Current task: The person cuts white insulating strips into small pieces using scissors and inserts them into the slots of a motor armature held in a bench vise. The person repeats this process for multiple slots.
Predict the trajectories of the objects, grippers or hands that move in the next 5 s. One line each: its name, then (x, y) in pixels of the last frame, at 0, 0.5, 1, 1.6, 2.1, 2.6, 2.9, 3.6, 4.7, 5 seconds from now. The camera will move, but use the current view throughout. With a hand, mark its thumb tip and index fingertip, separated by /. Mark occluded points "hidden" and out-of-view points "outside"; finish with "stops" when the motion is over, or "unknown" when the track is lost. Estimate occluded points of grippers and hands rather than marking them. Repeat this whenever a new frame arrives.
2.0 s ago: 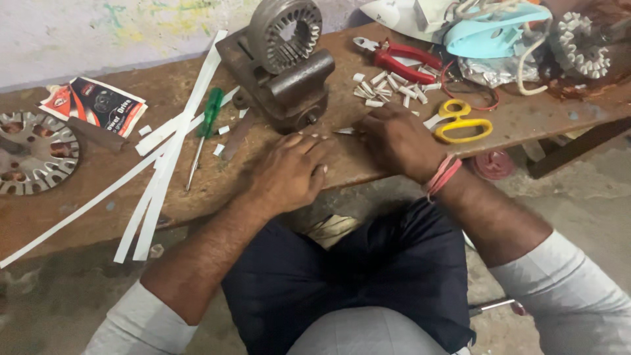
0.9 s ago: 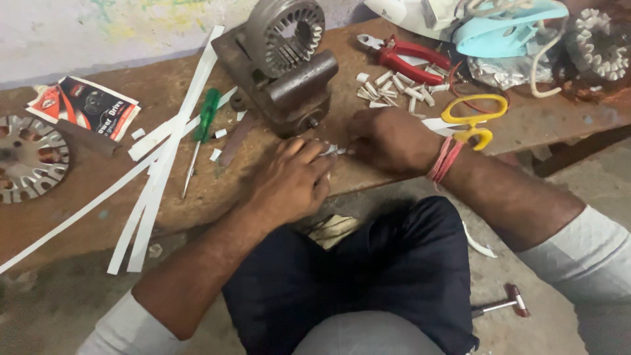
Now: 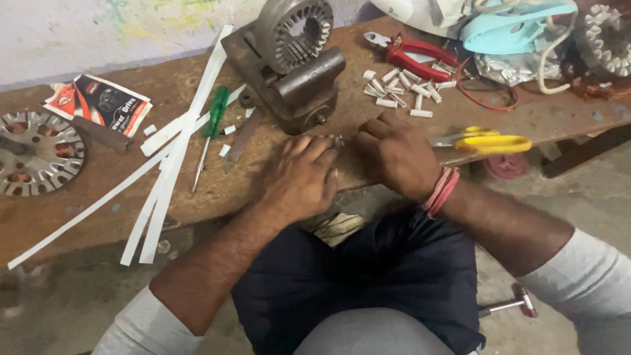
yellow-handled scissors: (454, 142) (451, 145) (453, 149) (458, 158) (469, 127) (454, 116) (451, 117) (462, 138) (449, 128) (453, 135)
small white insulating piece: (337, 141) (339, 144) (342, 146) (348, 143) (354, 143) (351, 139) (352, 140) (351, 133) stops
left hand: (334, 176)/(334, 149) (332, 178)/(347, 126) (332, 177)/(335, 128) (348, 177)/(351, 137) (372, 202)/(364, 151) (369, 202)/(369, 152) (368, 203)/(365, 157) (379, 200)/(368, 155) (332, 154)/(346, 108) (334, 157)/(342, 115)
right hand: (368, 154)/(355, 137) (365, 168)/(352, 143) (367, 167)/(356, 149) (383, 169)/(370, 141) (372, 142)/(372, 134) (365, 133)/(362, 130) (365, 133)/(362, 128) (357, 141)/(363, 123) (369, 153)/(352, 138) (373, 163)/(355, 142)

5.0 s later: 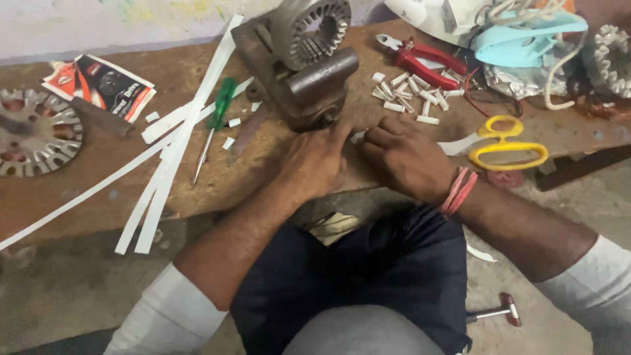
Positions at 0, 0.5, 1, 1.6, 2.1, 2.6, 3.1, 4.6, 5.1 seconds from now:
yellow-handled scissors: (461, 146) (464, 140) (466, 144) (435, 135) stops
small white insulating piece: (358, 136) (359, 136) (355, 137) (320, 186) (329, 153) (323, 144) (340, 94) hidden (323, 59)
left hand: (337, 158)/(348, 116) (335, 161)/(359, 116) (336, 163)/(349, 121) (316, 199)/(315, 192) (318, 148)/(316, 123) (316, 140)/(317, 127) (281, 19)/(288, 5) (298, 29)/(311, 26) (285, 27)/(315, 14)
right hand: (378, 167)/(361, 145) (383, 165)/(365, 146) (381, 169)/(363, 151) (369, 149)/(357, 136) (338, 165)/(329, 143) (330, 155)/(326, 141) (342, 106)/(353, 100) (318, 71)/(322, 59) (319, 73)/(340, 60)

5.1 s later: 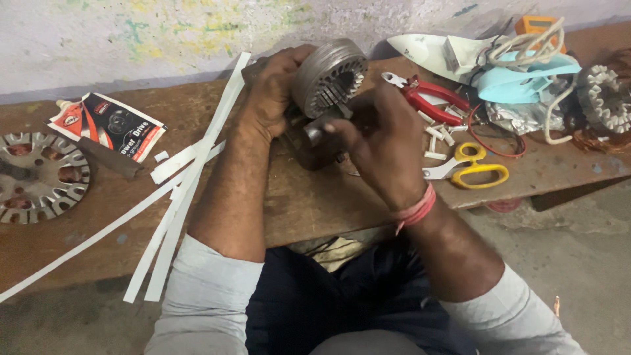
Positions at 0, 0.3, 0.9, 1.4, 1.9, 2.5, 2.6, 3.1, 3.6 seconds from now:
left hand: (306, 79)/(331, 61) (283, 74)/(316, 71) (303, 69)/(317, 75) (298, 68)/(314, 80) (301, 75)/(316, 75) (299, 73)/(309, 63) (301, 76)/(314, 71) (303, 74)/(321, 67) (298, 77)/(319, 61)
right hand: (337, 121)/(359, 110) (349, 149)/(350, 122) (351, 148)/(350, 112) (345, 154)/(347, 108) (351, 152)/(350, 110) (352, 151)/(350, 108) (352, 153)/(349, 108) (378, 156)/(387, 126) (430, 188)/(417, 157)

